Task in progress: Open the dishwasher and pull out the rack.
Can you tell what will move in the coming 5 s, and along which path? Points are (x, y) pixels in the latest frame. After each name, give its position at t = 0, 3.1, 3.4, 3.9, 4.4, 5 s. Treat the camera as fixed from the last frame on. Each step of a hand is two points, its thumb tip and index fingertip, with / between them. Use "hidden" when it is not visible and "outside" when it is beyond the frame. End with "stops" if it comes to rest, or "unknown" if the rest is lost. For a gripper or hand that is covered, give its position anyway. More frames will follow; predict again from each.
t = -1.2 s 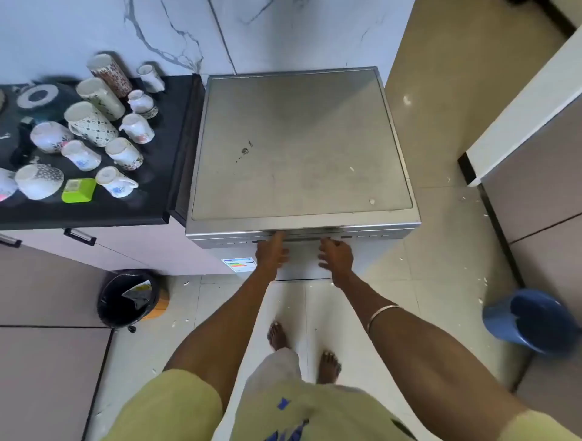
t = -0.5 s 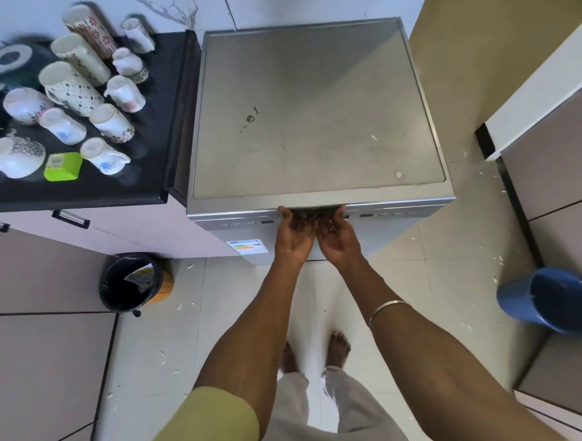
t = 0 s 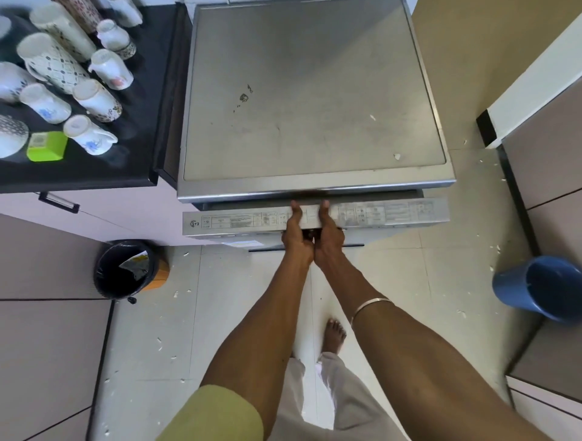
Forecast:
stainless steel dishwasher door: (316, 224) (310, 303) (312, 308) stops
left hand: (306, 197)/(308, 213) (291, 385)/(286, 387) (292, 387)/(289, 384) (275, 345)/(274, 333) (290, 254)/(288, 245) (275, 217)/(279, 203)
right hand: (317, 203)/(312, 215) (338, 389)/(341, 389) (340, 384)/(346, 375) (344, 356)/(352, 341) (332, 260)/(335, 243) (336, 219)/(330, 199)

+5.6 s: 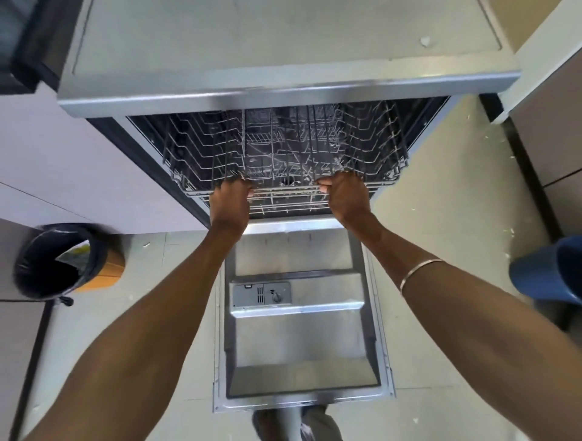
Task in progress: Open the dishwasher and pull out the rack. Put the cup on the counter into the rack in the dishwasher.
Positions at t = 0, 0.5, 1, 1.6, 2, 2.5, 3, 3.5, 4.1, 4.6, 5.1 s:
upper wire dishwasher rack: (289, 150) (289, 174) (296, 210) (301, 263) (301, 258) (300, 260) (302, 265) stops
left hand: (238, 193)/(249, 186) (234, 249)/(246, 238) (240, 317)/(250, 303) (236, 399)/(250, 389) (252, 398)/(256, 389) (258, 405)/(261, 409) (207, 431)/(210, 397) (20, 354)/(54, 304) outside outside outside
right hand: (332, 189)/(319, 182) (341, 238)/(325, 230) (354, 305)/(334, 297) (365, 392)/(343, 380) (362, 397)/(346, 380) (366, 409)/(351, 390) (335, 405)/(335, 386) (175, 324)/(210, 294) outside outside outside

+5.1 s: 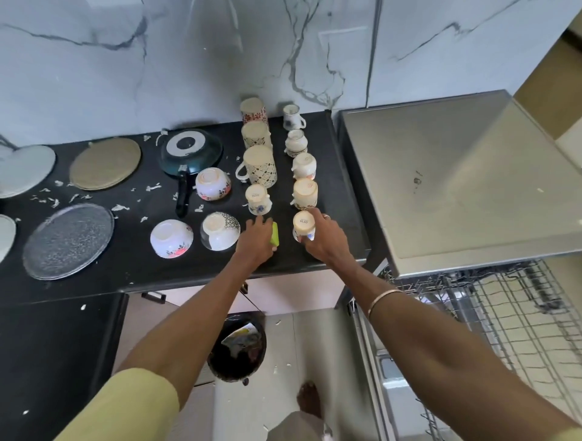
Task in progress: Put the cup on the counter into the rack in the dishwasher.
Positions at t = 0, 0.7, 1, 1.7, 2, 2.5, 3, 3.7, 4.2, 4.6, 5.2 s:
small green square cup: (272, 234) (364, 239) (448, 267) (425, 298) (412, 296) (407, 295) (404, 293) (398, 290) stops
white teacup with blue flower: (304, 225) (411, 234) (501, 265) (461, 299) (440, 286) (426, 282) stops
white teacup with blue print: (258, 199) (258, 199) (258, 199) (258, 199) (258, 199) (258, 199) (258, 199) (258, 199) (258, 199) (259, 195) (278, 198)
left hand: (273, 251)/(268, 220) (362, 256)/(363, 224) (448, 290)/(452, 252) (430, 310)/(425, 285) (413, 301)/(409, 282) (406, 304)/(404, 293) (404, 302)/(406, 282) (441, 311)/(436, 290) (304, 240)/(298, 226) (263, 203)/(251, 181) (282, 204)/(274, 181)
right hand: (299, 242)/(308, 212) (404, 247)/(423, 224) (489, 275)/(521, 256) (454, 306)/(469, 290) (432, 283)/(445, 282) (426, 288)/(441, 271) (444, 298)/(454, 276) (479, 286)/(480, 267) (359, 228)/(361, 212) (304, 205)/(307, 177) (311, 204)/(317, 177)

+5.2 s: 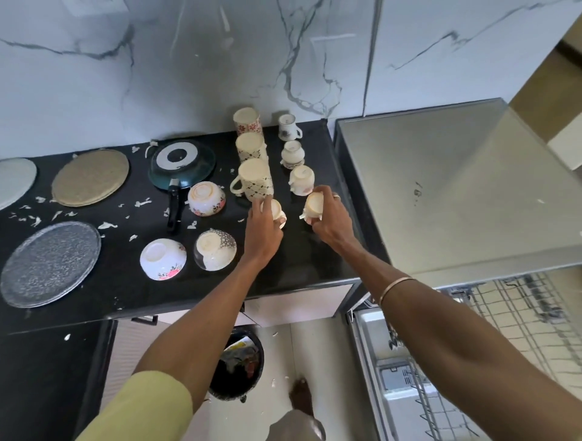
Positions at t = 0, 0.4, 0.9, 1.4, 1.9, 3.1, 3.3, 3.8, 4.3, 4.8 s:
white teacup with blue print: (275, 214) (349, 224) (481, 294) (448, 330) (411, 324) (408, 328) stops
white teacup with speckled floral rim: (314, 207) (395, 214) (521, 286) (485, 320) (440, 320) (446, 325) stops
left hand: (280, 221)/(271, 197) (362, 233)/(351, 205) (507, 318)/(502, 283) (461, 348)/(455, 318) (422, 337)/(421, 310) (415, 307)/(421, 294) (353, 258)/(362, 249) (247, 200)/(252, 188) (226, 205)/(208, 181) (226, 192)/(203, 173)
right hand: (310, 221)/(316, 193) (392, 233)/(410, 202) (525, 311)/(550, 278) (484, 337)/(496, 312) (445, 336)/(445, 309) (475, 279)/(467, 270) (428, 240)/(425, 231) (311, 201)/(315, 177) (297, 193)/(293, 165) (310, 193)/(305, 167)

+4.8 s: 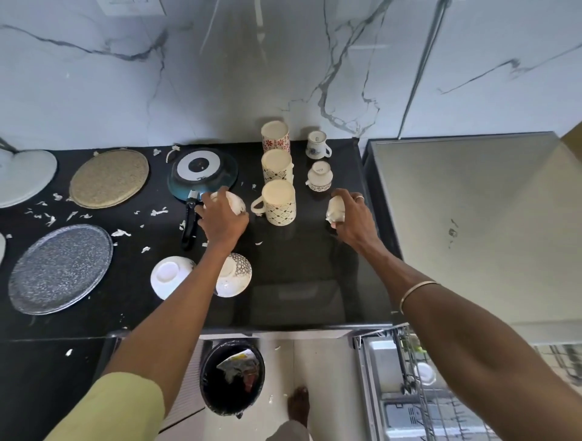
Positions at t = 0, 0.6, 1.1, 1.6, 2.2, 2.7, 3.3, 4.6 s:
white teacup with red flower: (336, 210) (455, 294) (569, 389) (488, 414) (467, 409) (472, 410) stops
small round bowl with red pattern: (229, 206) (348, 292) (507, 425) (447, 418) (440, 412) (433, 407) stops
white bowl with pink flowers: (171, 276) (171, 276) (171, 276) (171, 276) (171, 276) (171, 276) (171, 276) (325, 288)
white bowl with dark lattice pattern: (232, 275) (232, 275) (232, 275) (232, 275) (232, 275) (232, 275) (232, 275) (370, 283)
left hand: (247, 214)/(225, 191) (379, 325)/(357, 286) outside/(530, 422) outside/(461, 411) outside/(445, 399) (454, 438)/(455, 415) (202, 297)/(204, 289) (341, 324)/(317, 271)
right hand: (336, 224)/(334, 196) (460, 325)/(466, 287) (574, 422)/outside (483, 429)/(496, 402) (471, 429)/(477, 399) (524, 409)/(526, 388) (311, 288)/(313, 270) (355, 319)/(382, 269)

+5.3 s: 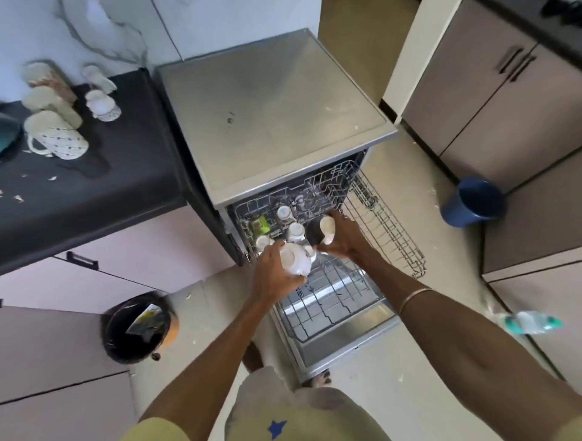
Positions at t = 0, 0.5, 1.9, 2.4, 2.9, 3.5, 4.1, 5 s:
white bowl with pink flowers: (294, 259) (296, 288) (295, 290) (294, 288) (293, 286) (290, 287) (290, 287) hidden
white bowl with dark lattice pattern: (322, 230) (315, 273) (317, 274) (319, 272) (322, 270) (315, 273) hidden hidden
left hand: (307, 280)/(283, 244) (301, 304)/(291, 274) (298, 317)/(284, 288) (296, 312)/(283, 281) (292, 309)/(283, 280) (226, 244)/(229, 236) (72, 151)/(81, 141) (99, 103)/(82, 84)
right hand: (312, 252)/(326, 214) (311, 287)/(321, 263) (314, 289)/(321, 260) (314, 290)/(320, 260) (313, 294)/(327, 255) (315, 215)/(319, 200) (142, 139)/(140, 127) (92, 73)/(79, 60)

